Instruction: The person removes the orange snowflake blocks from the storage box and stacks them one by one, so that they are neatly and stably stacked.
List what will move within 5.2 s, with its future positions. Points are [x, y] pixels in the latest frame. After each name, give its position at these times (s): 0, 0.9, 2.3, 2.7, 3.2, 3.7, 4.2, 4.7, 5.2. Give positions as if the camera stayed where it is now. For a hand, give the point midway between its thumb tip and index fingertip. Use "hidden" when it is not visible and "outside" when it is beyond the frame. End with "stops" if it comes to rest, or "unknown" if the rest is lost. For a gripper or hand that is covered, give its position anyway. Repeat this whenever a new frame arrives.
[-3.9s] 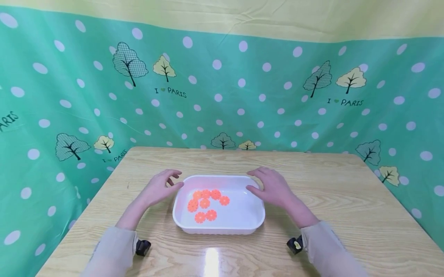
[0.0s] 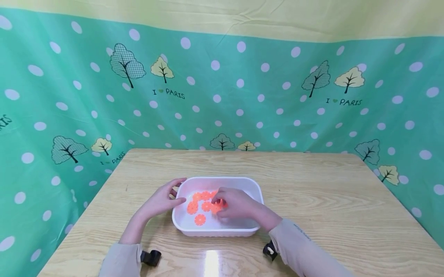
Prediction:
orange snowflake block: [216, 209] [229, 196] [255, 184] [263, 182] [271, 183] [275, 186] [277, 189] [278, 193] [279, 195]
right hand: [212, 211] [224, 198] [251, 187] [259, 185] [267, 186] [272, 189] [274, 192] [275, 196] [276, 198]

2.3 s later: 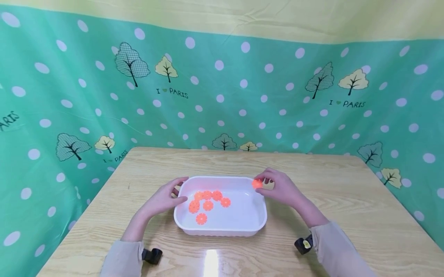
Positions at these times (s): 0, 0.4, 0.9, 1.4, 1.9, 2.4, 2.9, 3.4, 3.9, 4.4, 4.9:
orange snowflake block: [257, 184] [265, 183] [273, 184] [277, 186] [279, 190] [280, 194] [281, 195] stops
right hand: [253, 187] [262, 186] [269, 186] [274, 190] [276, 192] [277, 196] [278, 198] [279, 198] [278, 198] [278, 196] [271, 190]

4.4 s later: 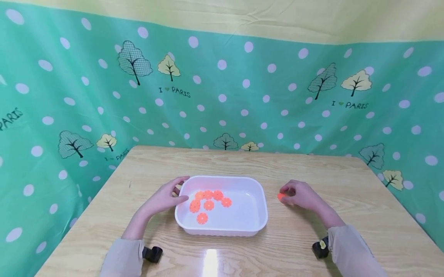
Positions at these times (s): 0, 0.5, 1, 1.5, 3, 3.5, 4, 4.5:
right hand: [279, 197] [272, 191] [262, 184] [242, 190] [224, 205] stops

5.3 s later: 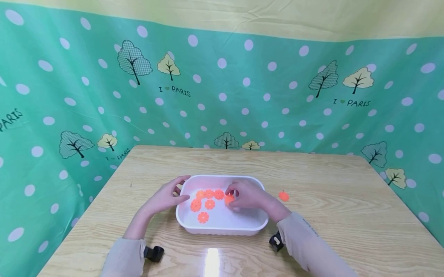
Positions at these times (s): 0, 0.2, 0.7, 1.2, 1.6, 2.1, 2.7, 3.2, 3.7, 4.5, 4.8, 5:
orange snowflake block: [230, 199] [232, 198] [239, 191] [247, 186] [255, 183] [263, 183] [274, 185] [280, 188] [283, 193] stops
right hand: [225, 202] [227, 200] [234, 194] [243, 189] [251, 187] [259, 185] [271, 187] [278, 191] [280, 197] stops

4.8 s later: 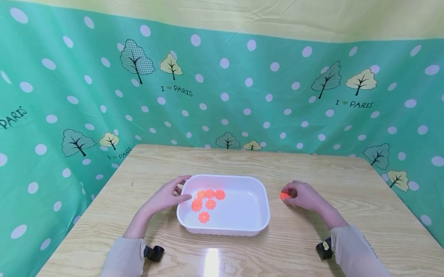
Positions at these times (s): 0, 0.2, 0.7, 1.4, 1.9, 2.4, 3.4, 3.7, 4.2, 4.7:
right hand: [282, 199] [282, 199] [279, 194] [262, 184] [243, 186] [226, 192] [205, 215] [203, 219] stops

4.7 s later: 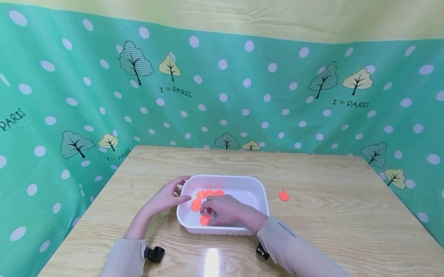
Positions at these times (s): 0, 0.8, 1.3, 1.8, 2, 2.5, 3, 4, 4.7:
orange snowflake block: [205, 220] [209, 220] [210, 214] [215, 206] [219, 201] [231, 192] [245, 186] [268, 185] [278, 189]
right hand: [202, 222] [205, 222] [207, 217] [210, 211] [214, 206] [227, 196] [241, 190] [264, 188] [276, 192]

